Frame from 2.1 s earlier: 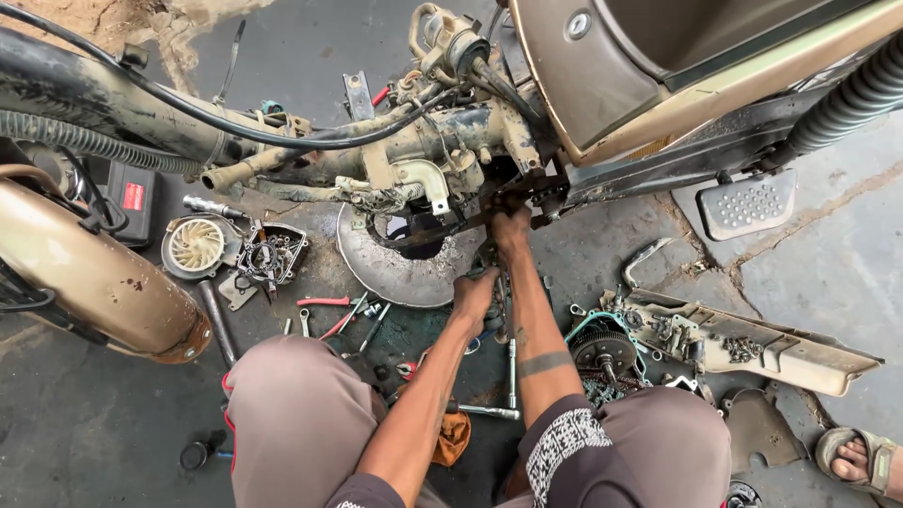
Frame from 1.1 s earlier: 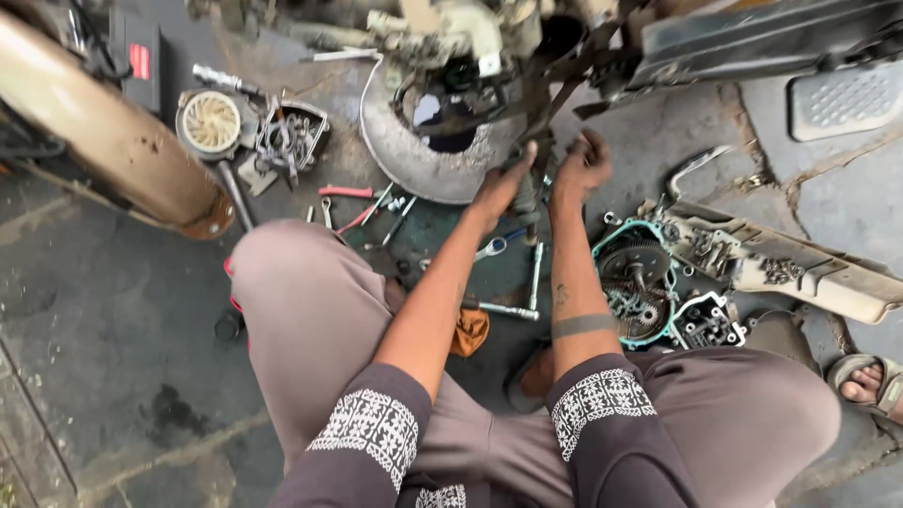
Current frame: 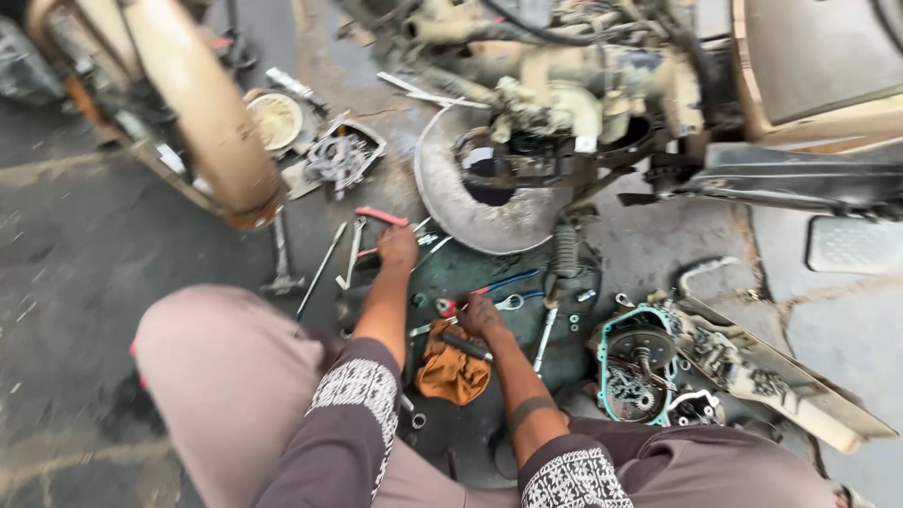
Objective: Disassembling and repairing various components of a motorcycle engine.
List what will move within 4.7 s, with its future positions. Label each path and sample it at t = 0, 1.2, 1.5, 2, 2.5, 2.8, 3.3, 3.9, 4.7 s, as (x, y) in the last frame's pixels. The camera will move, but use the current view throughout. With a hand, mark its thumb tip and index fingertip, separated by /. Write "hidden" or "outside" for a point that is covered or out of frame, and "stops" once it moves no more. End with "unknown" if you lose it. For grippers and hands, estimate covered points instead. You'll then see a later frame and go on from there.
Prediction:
metal centre stand and footrest assembly: (560, 183) (560, 183) (563, 189) (562, 194) (558, 195) (561, 202) (567, 206) (574, 198) (568, 194)
orange-handled screwdriver: (409, 233) (599, 257) (634, 264) (628, 254) (616, 252) (613, 247) (618, 230) (610, 296) (593, 295)
black-handled socket wrench with extension: (480, 351) (521, 386) stops
left hand: (406, 237)/(404, 235) (602, 202)/(589, 209) (621, 227)/(601, 219) (619, 232)/(612, 221) (611, 234)/(604, 215) (618, 244)/(606, 236) (593, 249)/(561, 245) (584, 259)/(582, 234) (586, 248)/(572, 232)
right hand: (456, 309)/(458, 304) (585, 279)/(579, 279) (628, 282)/(632, 262) (620, 264)/(629, 252) (611, 257)/(622, 246) (611, 248)/(618, 245) (617, 238)/(626, 229) (602, 308)/(607, 313) (546, 282)/(553, 275)

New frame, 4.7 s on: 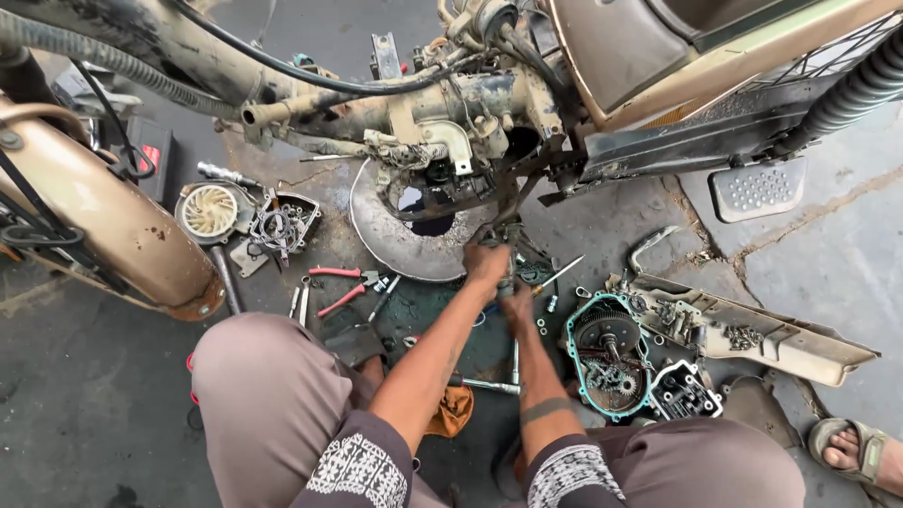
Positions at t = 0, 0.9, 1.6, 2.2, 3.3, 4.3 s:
metal centre stand and footrest assembly: (487, 202) (490, 209) (487, 214) (497, 229) stops
silver ring spanner: hidden hidden hidden hidden outside (578, 375)
left hand: (508, 245)/(495, 235) (515, 231)/(495, 223) (510, 240)/(496, 248) (395, 255)/(374, 247) (720, 416)/(713, 390) unknown
right hand: (494, 287)/(500, 279) (488, 294)/(519, 287) (452, 381)/(464, 367) (432, 272)/(436, 254) outside (565, 341)/(564, 327)

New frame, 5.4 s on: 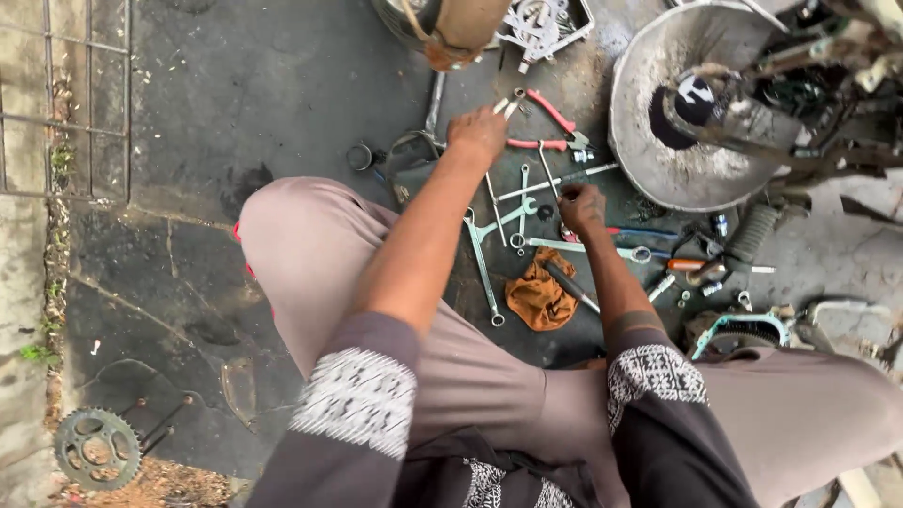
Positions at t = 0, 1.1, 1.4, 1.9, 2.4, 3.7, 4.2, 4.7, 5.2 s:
metal centre stand and footrest assembly: (776, 155) (776, 155) (776, 155) (776, 155) (781, 174) (761, 161) (756, 160) (759, 150) (766, 163)
steel-handled hammer: (433, 107) (433, 107) (576, 215) outside outside outside outside outside outside
silver ring spanner: (550, 176) (528, 206) (528, 206) (528, 206) hidden hidden hidden hidden hidden
left hand: (494, 143)/(499, 135) (507, 159)/(504, 130) (557, 221)/(543, 164) (863, 225)/(853, 122) (781, 251)/(769, 194) (786, 194)/(750, 231) (775, 187)/(730, 227) (765, 187)/(714, 211) (786, 194)/(744, 233)
right hand: (556, 201)/(560, 195) (531, 157)/(523, 134) (546, 193)/(534, 121) (686, 275)/(694, 289) (793, 330)/(784, 326) (850, 294)/(807, 295) (821, 276)/(787, 281) (794, 269)/(774, 283) (793, 284)/(773, 293)

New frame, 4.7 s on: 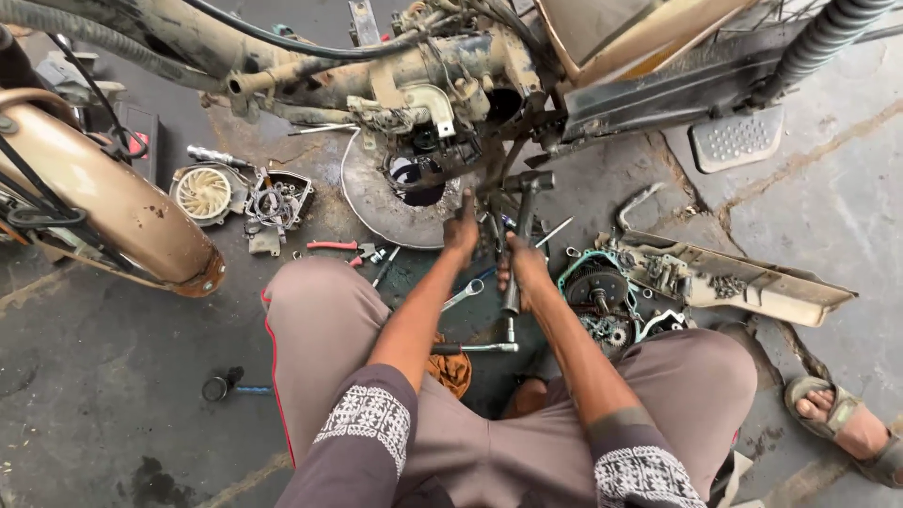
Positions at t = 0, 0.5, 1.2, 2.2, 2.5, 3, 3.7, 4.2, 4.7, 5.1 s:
metal centre stand and footrest assembly: (477, 167) (480, 175) (476, 184) (476, 175) (476, 177) (468, 180) (472, 171) (472, 174) (452, 193) (452, 204)
steel-handled hammer: (522, 233) (530, 257) (527, 244) (572, 233) (523, 246) (576, 245) (607, 233) (543, 233) (504, 238) (518, 230)
left hand: (471, 199)/(469, 230) (471, 200)/(481, 236) (502, 213)/(480, 237) (470, 198)/(469, 228) (471, 198)/(467, 227) (483, 201)/(474, 230) (467, 199)/(464, 226) (465, 204)/(453, 226) (431, 200)/(414, 224) (440, 215)/(420, 236)
right hand: (512, 239)/(512, 257) (522, 248)/(517, 263) (522, 240)/(521, 248) (583, 224)/(558, 241) (530, 239)/(517, 267) (582, 231)/(564, 247) (612, 226)/(583, 236) (555, 219)/(536, 232) (510, 214)/(501, 231) (523, 207)/(513, 222)

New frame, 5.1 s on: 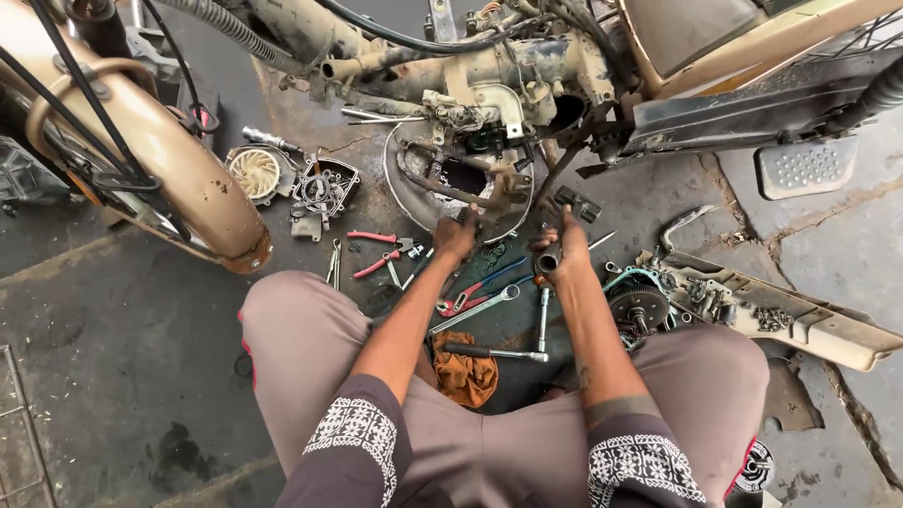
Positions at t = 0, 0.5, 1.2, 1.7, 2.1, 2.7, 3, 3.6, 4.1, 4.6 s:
metal centre stand and footrest assembly: (487, 195) (489, 199) (465, 221) (448, 266) (481, 284) (484, 308) (487, 320) (512, 318) (586, 322) (651, 370)
steel-handled hammer: (560, 230) (563, 269) (514, 307) (546, 302) stops
left hand: (477, 205)/(452, 224) (481, 219)/(482, 246) (450, 259)/(433, 262) (431, 306)/(420, 317) (466, 332)/(461, 342) (470, 360)/(460, 369) (469, 365)/(458, 373) (487, 372)/(464, 366) (538, 363)/(520, 361) (592, 407)/(581, 369)
right hand: (565, 207)/(554, 221) (555, 270)/(552, 279) (496, 255)/(509, 253) (460, 261)/(475, 278) (481, 272)/(509, 275) (484, 302)/(518, 297) (483, 316)/(515, 314) (489, 314)/(510, 314) (541, 319)/(545, 318) (588, 363)/(571, 373)

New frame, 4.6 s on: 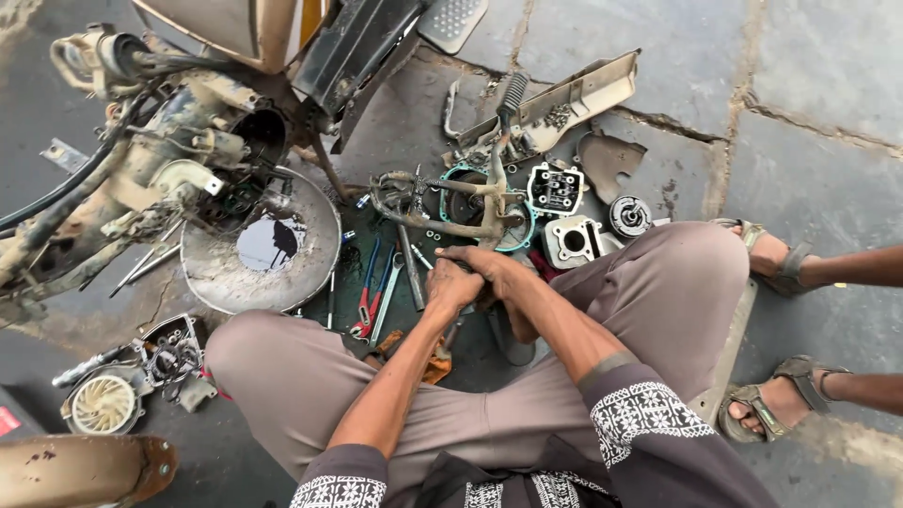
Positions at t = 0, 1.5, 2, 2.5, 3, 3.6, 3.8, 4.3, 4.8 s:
metal centre stand and footrest assembly: (480, 212) (719, 138) (671, 154) (655, 150) stops
left hand: (477, 271)/(454, 258) (580, 210)/(580, 206) (621, 181)/(620, 168) (673, 78)/(668, 62) (256, 240)/(243, 233) (202, 236)/(205, 246) (123, 276)/(164, 278) (117, 253)/(136, 236) (99, 256)/(104, 229)
right hand: (438, 249)/(451, 267) (710, 129)/(702, 134) (627, 134)/(625, 145) (546, 70)/(543, 68) (332, 172)/(333, 155) (286, 198)/(290, 189) (286, 165)/(291, 156) (285, 94)/(287, 89) (281, 93)/(280, 91)

